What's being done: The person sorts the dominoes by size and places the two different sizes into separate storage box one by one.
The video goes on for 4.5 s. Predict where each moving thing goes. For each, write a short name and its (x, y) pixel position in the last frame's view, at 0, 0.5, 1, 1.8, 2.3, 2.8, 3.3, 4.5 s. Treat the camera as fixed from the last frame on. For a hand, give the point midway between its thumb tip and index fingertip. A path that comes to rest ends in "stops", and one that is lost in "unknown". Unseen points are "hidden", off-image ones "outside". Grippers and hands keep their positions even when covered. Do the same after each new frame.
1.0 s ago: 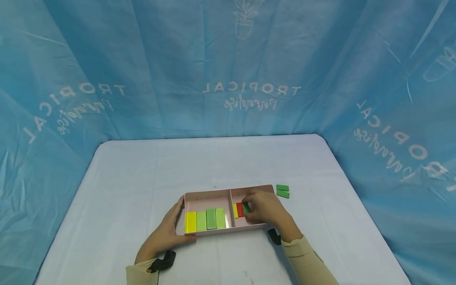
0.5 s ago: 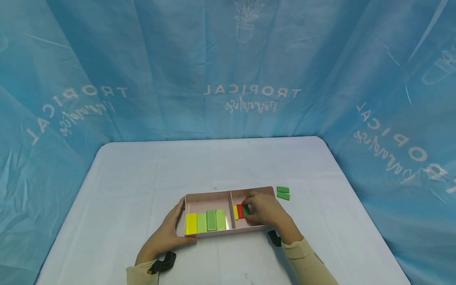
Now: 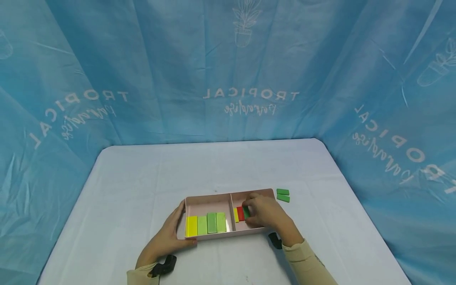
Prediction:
small green domino: (284, 198) hidden hidden hidden (285, 196) (285, 196) (285, 196) (280, 186)
right hand: (246, 215) (255, 202) (267, 191) (287, 193) (287, 199) (287, 200) (287, 201) (280, 187)

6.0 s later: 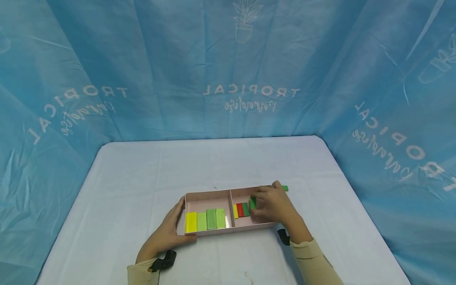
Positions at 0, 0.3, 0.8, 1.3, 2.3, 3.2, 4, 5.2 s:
right hand: (252, 203) (251, 207) (251, 207) (251, 210) (250, 210) (255, 195) (275, 180) (285, 191)

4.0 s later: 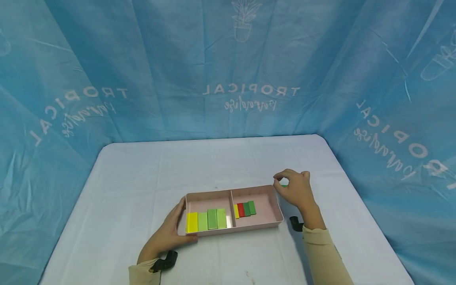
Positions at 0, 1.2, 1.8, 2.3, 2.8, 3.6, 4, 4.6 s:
small green domino: hidden hidden (288, 182) (277, 179) (267, 192) (258, 206) stops
right hand: (276, 180) (286, 191) (285, 190) (278, 180) (267, 193) (259, 209) stops

